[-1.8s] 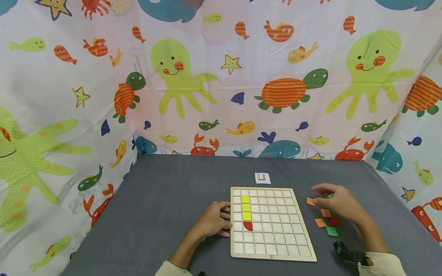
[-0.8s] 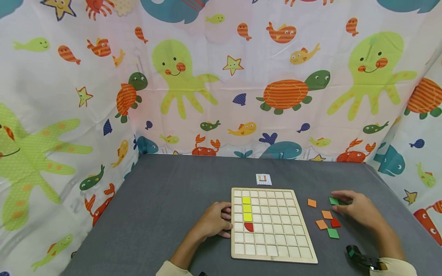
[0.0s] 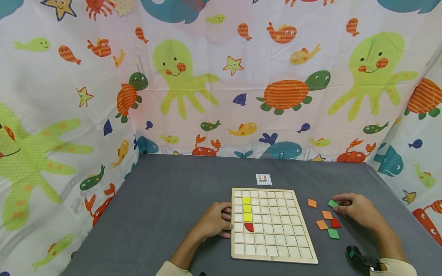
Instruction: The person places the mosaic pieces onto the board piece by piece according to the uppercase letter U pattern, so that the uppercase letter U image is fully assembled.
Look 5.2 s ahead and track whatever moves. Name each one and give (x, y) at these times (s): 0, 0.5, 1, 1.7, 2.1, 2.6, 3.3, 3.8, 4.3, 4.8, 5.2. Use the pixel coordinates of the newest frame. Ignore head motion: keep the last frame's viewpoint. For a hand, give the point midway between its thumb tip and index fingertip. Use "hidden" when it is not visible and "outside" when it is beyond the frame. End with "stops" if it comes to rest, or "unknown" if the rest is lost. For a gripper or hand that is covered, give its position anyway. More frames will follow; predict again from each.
green square tile: (333, 204) (319, 200) (302, 199) (279, 208) (268, 216) (261, 225) (258, 227) stops
right hand: (333, 202) (318, 199) (301, 199) (279, 207) (268, 215) (260, 223) (257, 225) (257, 224) (262, 219) (269, 215) (287, 216)

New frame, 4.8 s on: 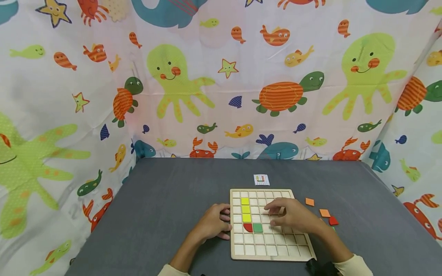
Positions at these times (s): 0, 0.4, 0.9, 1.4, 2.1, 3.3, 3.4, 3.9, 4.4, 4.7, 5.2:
green square tile: (331, 231) (331, 231) (331, 231) (331, 231) (331, 231) (311, 223) (307, 223) (287, 222) (275, 224) (269, 226) (267, 228)
right hand: (268, 215) (286, 216) (307, 220) (320, 223) (327, 228) (308, 224) (304, 223) (285, 221) (273, 223) (267, 225) (265, 228)

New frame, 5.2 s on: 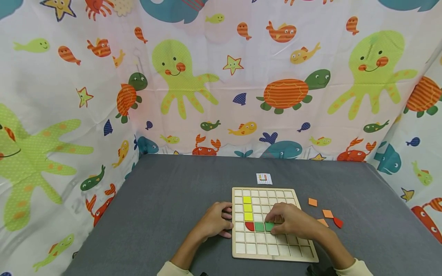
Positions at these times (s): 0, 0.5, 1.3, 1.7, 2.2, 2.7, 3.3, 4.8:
right hand: (267, 227) (268, 227) (279, 217) (288, 214) (310, 214) (327, 216) (333, 218) (328, 217)

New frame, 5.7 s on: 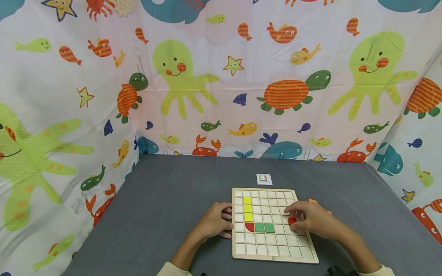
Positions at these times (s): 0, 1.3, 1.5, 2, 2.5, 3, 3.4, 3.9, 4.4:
red quarter-circle tile: (292, 222) (278, 228) stops
right hand: (287, 220) (275, 223) (276, 222) (290, 215) (306, 209) (318, 209) (323, 211) stops

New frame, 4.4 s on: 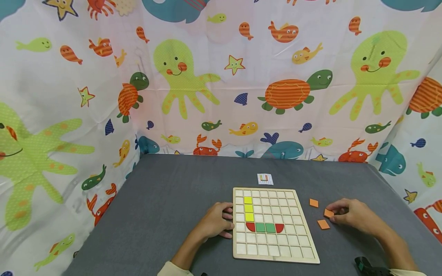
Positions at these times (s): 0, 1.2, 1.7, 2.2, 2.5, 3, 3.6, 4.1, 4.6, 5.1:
orange square tile: (329, 214) (297, 216) (284, 217) (279, 218) stops
right hand: (327, 212) (295, 216) (282, 216) (278, 217) (278, 217) (287, 214) (303, 216) (313, 219) (321, 224) (325, 225)

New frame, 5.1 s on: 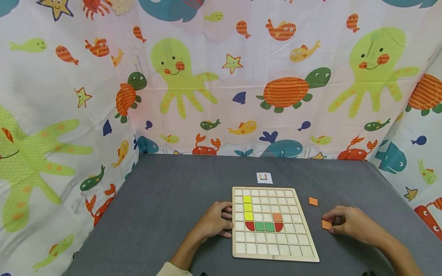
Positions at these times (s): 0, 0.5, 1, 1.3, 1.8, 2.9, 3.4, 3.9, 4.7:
orange square tile: (327, 225) (322, 222) (310, 216) (301, 212) (291, 210) (276, 208) stops
right hand: (325, 224) (321, 222) (308, 216) (300, 213) (289, 210) (275, 205) (276, 206) (281, 204) (296, 200)

